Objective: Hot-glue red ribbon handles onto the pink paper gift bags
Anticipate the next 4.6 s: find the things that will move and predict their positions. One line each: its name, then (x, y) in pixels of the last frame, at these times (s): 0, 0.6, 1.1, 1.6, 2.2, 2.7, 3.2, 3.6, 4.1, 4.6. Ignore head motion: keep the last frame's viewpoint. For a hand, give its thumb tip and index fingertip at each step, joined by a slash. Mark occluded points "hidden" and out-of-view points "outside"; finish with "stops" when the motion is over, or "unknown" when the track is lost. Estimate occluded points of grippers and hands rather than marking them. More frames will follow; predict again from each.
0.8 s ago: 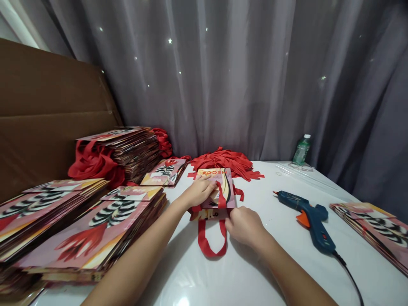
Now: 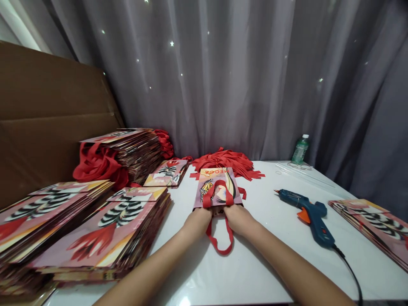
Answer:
pink butterfly gift bag with red handles: (217, 190) (219, 188) (227, 188) stops
left hand: (208, 216)/(215, 213) (210, 209)/(216, 207) (223, 219)/(225, 216) (217, 217)/(219, 193) (218, 217)/(222, 194) stops
right hand: (231, 214)/(224, 214) (227, 212)/(227, 212) (233, 225)/(237, 221) (233, 228)/(240, 226) (231, 254)/(231, 257) (239, 260)/(242, 269) unknown

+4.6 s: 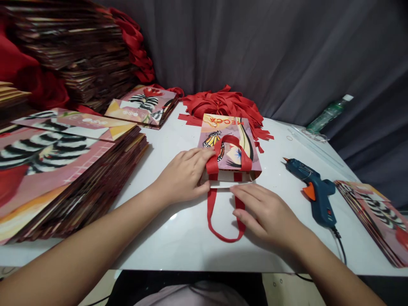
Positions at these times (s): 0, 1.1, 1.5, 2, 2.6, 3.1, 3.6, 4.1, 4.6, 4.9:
right hand: (235, 211)/(228, 192) (236, 201)/(233, 198) (207, 197)/(210, 181) (219, 189)/(219, 185) (219, 191)/(217, 184) (204, 196)/(208, 177) (207, 196)/(211, 180) (221, 182)/(223, 183) (223, 196)/(236, 208) (228, 176)/(223, 169)

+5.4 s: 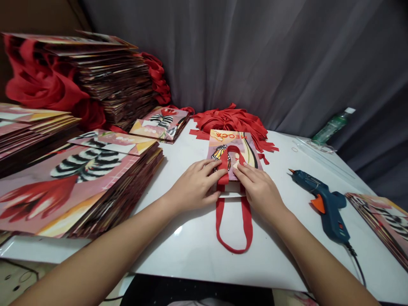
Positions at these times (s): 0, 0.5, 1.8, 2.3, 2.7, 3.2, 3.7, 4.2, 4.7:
blue hot glue gun: (326, 197) (326, 197) (326, 197) (326, 197) (322, 195) (319, 193) (334, 203) (372, 227) (294, 225)
left hand: (217, 190)/(227, 170) (218, 191)/(223, 162) stops
right hand: (248, 180)/(234, 169) (220, 220)/(221, 220) (212, 232)/(216, 208) (239, 227)/(232, 218) unknown

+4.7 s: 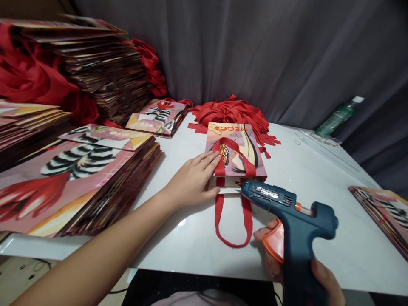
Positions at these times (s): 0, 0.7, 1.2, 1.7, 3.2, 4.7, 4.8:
blue hot glue gun: (295, 221) (255, 207) (254, 198) (254, 198) (269, 207) (239, 206) (237, 207)
right hand: (315, 259)/(274, 221) (259, 208)/(239, 208) (252, 196)/(237, 198) (252, 195)/(235, 200) (261, 211)/(253, 211) (230, 223)/(237, 219) (231, 226)/(234, 222)

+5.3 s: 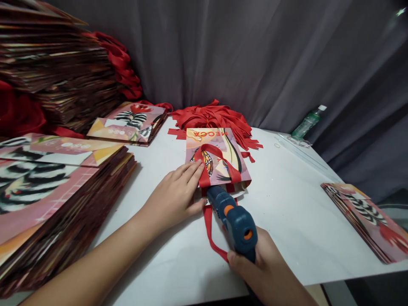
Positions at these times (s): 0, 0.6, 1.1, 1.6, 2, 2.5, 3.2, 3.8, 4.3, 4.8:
blue hot glue gun: (236, 223) (265, 218) (248, 217) (248, 218) (248, 217) (256, 219) (259, 224) (250, 215) stops
left hand: (205, 197)/(204, 167) (198, 197)/(205, 168) (200, 200)/(205, 168) (201, 200)/(205, 168) (201, 200)/(205, 168) (201, 201)/(205, 168) (201, 200)/(205, 167) (201, 200)/(205, 168) (196, 199)/(204, 168) (194, 202)/(205, 168)
right hand: (232, 252)/(227, 245) (258, 230)/(250, 221) (237, 229)/(235, 224) (234, 231)/(234, 227) (235, 232)/(235, 227) (241, 230)/(243, 226) (243, 240)/(242, 223) (240, 230)/(238, 217) (240, 232)/(237, 226) (242, 230)/(239, 230)

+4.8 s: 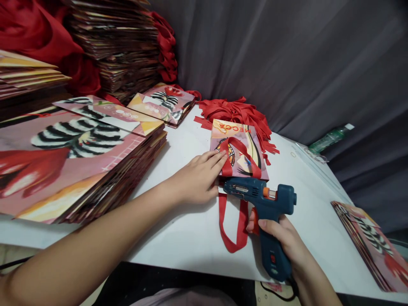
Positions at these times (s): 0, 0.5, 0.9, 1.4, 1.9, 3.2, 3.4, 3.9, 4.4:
blue hot glue gun: (267, 207) (300, 222) (269, 214) (272, 212) (289, 218) (298, 225) (296, 227) (328, 248) (316, 247)
left hand: (214, 185)/(228, 157) (215, 185)/(229, 156) (215, 186)/(228, 157) (216, 185)/(228, 156) (213, 182)/(223, 155) (218, 176)/(227, 149) stops
right hand: (259, 217)/(253, 218) (283, 228)/(280, 224) (258, 226)/(253, 222) (259, 223)/(255, 218) (290, 237)/(267, 223) (305, 252)/(280, 239) (304, 256)/(279, 238) (311, 265)/(291, 241) (346, 250)/(324, 232)

